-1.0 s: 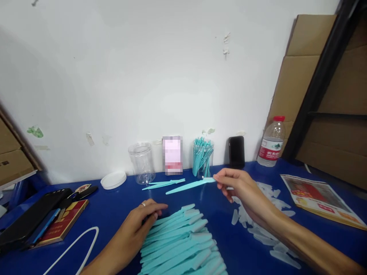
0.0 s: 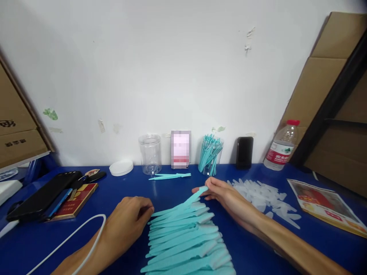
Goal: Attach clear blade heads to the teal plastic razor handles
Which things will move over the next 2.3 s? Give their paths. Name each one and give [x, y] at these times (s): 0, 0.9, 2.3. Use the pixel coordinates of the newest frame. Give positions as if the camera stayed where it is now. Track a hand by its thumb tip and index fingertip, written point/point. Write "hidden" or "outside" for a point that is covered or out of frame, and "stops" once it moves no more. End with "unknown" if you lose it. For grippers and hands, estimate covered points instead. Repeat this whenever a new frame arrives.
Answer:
teal plastic razor handle: [185, 204] [184, 199] [176, 204]
left hand: [152, 206]/[149, 222] [158, 203]/[158, 209] [159, 205]/[158, 209]
right hand: [203, 178]/[209, 191] [207, 179]/[212, 188] [246, 209]/[241, 205]

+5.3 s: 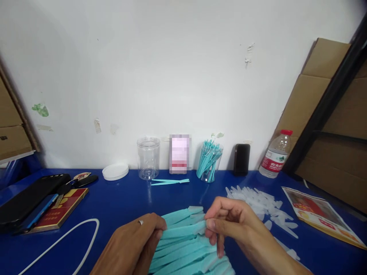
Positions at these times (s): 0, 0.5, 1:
teal plastic razor handle: [182, 231] [184, 211] [181, 210]
clear plastic blade head: [200, 227] [208, 202] [202, 204]
left hand: [159, 231]/[162, 239] [156, 213]/[156, 217] [155, 213]/[155, 221]
right hand: [207, 222]/[209, 226] [211, 194]/[214, 201] [205, 199]/[206, 203]

